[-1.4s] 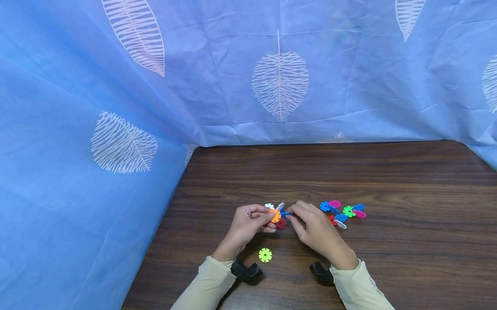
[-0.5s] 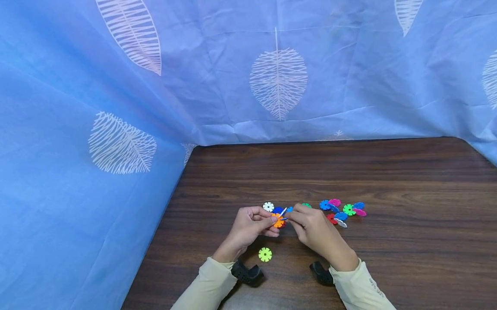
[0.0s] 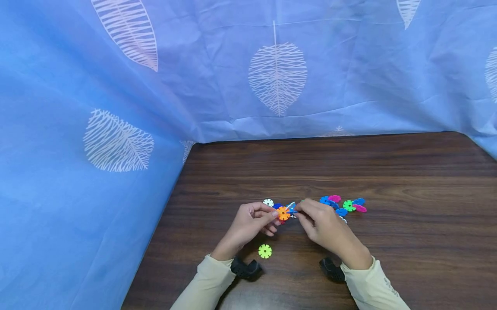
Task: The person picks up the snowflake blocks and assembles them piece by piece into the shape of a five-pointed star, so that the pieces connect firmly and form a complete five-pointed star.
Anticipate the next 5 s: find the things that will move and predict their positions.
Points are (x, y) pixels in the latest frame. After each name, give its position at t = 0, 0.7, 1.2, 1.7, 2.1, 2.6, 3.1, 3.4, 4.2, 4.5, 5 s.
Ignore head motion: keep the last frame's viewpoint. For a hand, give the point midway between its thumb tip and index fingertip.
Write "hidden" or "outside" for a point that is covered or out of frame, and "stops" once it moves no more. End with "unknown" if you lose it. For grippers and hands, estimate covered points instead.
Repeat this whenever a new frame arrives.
orange, white and blue snowflake cluster: (287, 212) (360, 205) (362, 218) (362, 221) stops
yellow snowflake block: (265, 251) (265, 252) (267, 248) (267, 243) (269, 240) (269, 223) (268, 221) (269, 220) (273, 217) stops
light green snowflake block: hidden (306, 216) (306, 216) (306, 216) (306, 216) (306, 216) (305, 215) (305, 216) (285, 214) stops
left hand: (284, 215) (277, 241) (275, 244) (274, 245) (274, 238) (276, 225) (275, 223) (276, 222) (281, 218) stops
right hand: (302, 215) (376, 214) (380, 225) (379, 228) (378, 228) (327, 214) (310, 217) (310, 218) (294, 216) (292, 218) (290, 220)

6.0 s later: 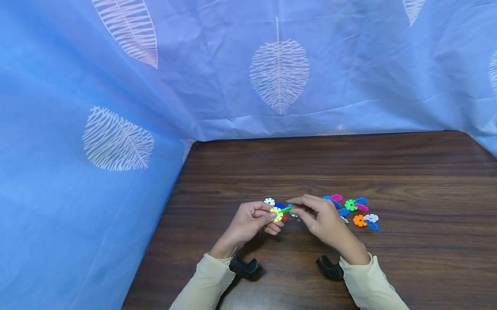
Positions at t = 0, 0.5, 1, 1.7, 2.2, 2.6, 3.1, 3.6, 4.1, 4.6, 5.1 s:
yellow snowflake block: (276, 214) (275, 214) (273, 212) (270, 206) (271, 207) (270, 206) (272, 210) (274, 212) (273, 209) (268, 206) (275, 210)
light green snowflake block: (286, 209) (284, 207) (281, 205) (276, 199) (278, 199) (277, 199) (279, 202) (281, 205) (280, 203) (276, 201) (286, 209)
light blue snowflake block: (290, 206) (293, 208) (292, 206) (283, 210) (283, 207) (283, 206) (281, 209) (283, 211) (282, 209) (279, 208) (284, 217)
left hand: (284, 215) (281, 214) (278, 212) (278, 210) (278, 211) (277, 211) (277, 213) (280, 216) (280, 214) (276, 208) (280, 211)
right hand: (295, 208) (297, 207) (296, 207) (285, 215) (287, 211) (288, 210) (289, 213) (290, 216) (289, 214) (298, 206) (298, 210)

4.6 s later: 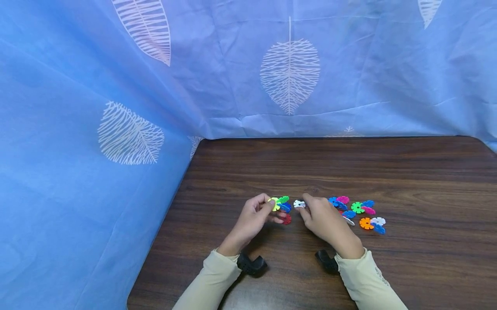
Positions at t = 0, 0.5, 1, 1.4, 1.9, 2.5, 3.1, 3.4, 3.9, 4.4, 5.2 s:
yellow snowflake block: (274, 204) (281, 209) (277, 205) (276, 204) (277, 205) (279, 207) (280, 208) (280, 209) (272, 214) stops
light green snowflake block: (283, 200) (292, 208) (288, 207) (286, 206) (287, 207) (288, 210) (289, 211) (289, 211) (282, 214) (278, 212) (278, 213)
light blue snowflake block: (285, 207) (289, 216) (284, 215) (283, 214) (284, 215) (284, 218) (285, 218) (285, 218) hidden hidden hidden
white snowflake block: (299, 204) (300, 208) (298, 213) (301, 208) (298, 211) (299, 213) (299, 213) (298, 212) (294, 212) (289, 209) (290, 211)
left hand: (282, 207) (286, 210) (283, 205) (282, 202) (283, 204) (286, 206) (287, 208) (287, 207) (298, 215) (293, 214) (293, 215)
right hand: (304, 206) (304, 210) (303, 216) (306, 212) (305, 213) (303, 215) (304, 214) (303, 214) (299, 215) (338, 201) (354, 214)

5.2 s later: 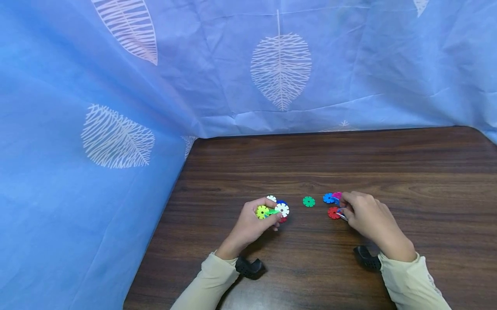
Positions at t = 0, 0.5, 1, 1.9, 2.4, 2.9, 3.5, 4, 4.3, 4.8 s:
yellow snowflake block: (262, 212) (262, 214) (266, 217) (267, 217) (268, 218) (268, 218) (265, 217) (267, 236) (266, 238) (261, 232)
light green snowflake block: (272, 212) (272, 214) (275, 217) (276, 217) (277, 217) (276, 220) (273, 225) (271, 229) (269, 230) (265, 225)
light blue snowflake block: hidden hidden hidden hidden hidden hidden (278, 228) (275, 236) (274, 237) (268, 230)
white snowflake block: (282, 210) (281, 211) (284, 213) (285, 213) (285, 214) (286, 216) (287, 215) (281, 222) (277, 223) (271, 216)
red, white and blue snowflake cluster: (338, 213) (320, 201) (296, 194) (290, 200) (291, 201) (290, 203) (291, 202) (281, 205) (275, 205) (265, 199)
left hand: (287, 214) (287, 216) (290, 218) (291, 218) (292, 219) (292, 221) (291, 215) (292, 211) (290, 206) (281, 200)
right hand: (350, 211) (338, 201) (313, 200) (300, 208) (303, 208) (301, 211) (303, 209) (291, 209) (288, 207) (286, 207)

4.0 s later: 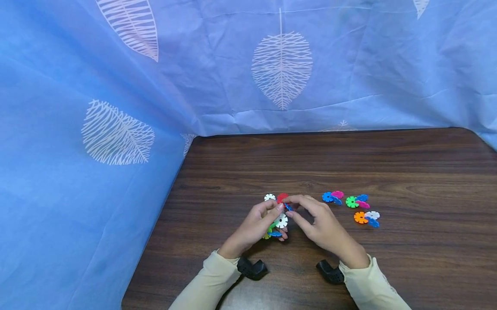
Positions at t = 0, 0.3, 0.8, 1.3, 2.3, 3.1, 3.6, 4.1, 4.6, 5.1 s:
yellow snowflake block: (267, 234) (266, 236) (261, 230) (260, 229) (261, 229) (265, 233) (271, 238) (275, 236) (278, 239) (274, 247)
light green snowflake block: (271, 227) (269, 228) (266, 223) (266, 223) (266, 222) (269, 225) (275, 230) (278, 228) (281, 231) (276, 239)
light blue snowflake block: (276, 234) (274, 235) (269, 228) (268, 227) (270, 228) (274, 231) (282, 236) (285, 234) (288, 236) (284, 244)
white snowflake block: (281, 220) (277, 221) (272, 214) (271, 213) (272, 214) (276, 217) (279, 221) (281, 220) (283, 222) (279, 230)
red, white and blue snowflake cluster: (283, 202) (278, 202) (271, 196) (269, 195) (270, 196) (272, 199) (273, 203) (274, 204) (275, 205) (271, 213)
red snowflake block: (282, 216) (282, 216) (282, 216) (281, 215) (290, 212) (288, 211) (291, 210) (291, 210) (291, 209) (287, 214)
left hand: (292, 209) (290, 205) (282, 198) (281, 196) (281, 197) (283, 200) (287, 206) (289, 207) (290, 209) (291, 216)
right hand: (292, 207) (289, 205) (286, 206) (285, 217) (295, 215) (295, 212) (297, 210) (298, 209) (298, 207) (294, 213)

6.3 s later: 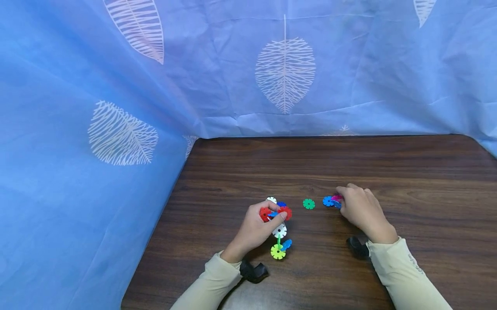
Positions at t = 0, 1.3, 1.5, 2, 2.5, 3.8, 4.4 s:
yellow snowflake block: (278, 251) (277, 249) (277, 249) (278, 249) (279, 251) (280, 250) (285, 245)
blue and pink snowflake cluster: (332, 201) (296, 198) (295, 198) (296, 201) (297, 202) (294, 197) (293, 193)
left hand: (291, 216) (289, 217) (289, 217) (289, 216) (291, 219) (288, 210) (287, 206)
right hand: (346, 195) (306, 207) (305, 209) (304, 211) (304, 212) (318, 194) (313, 209)

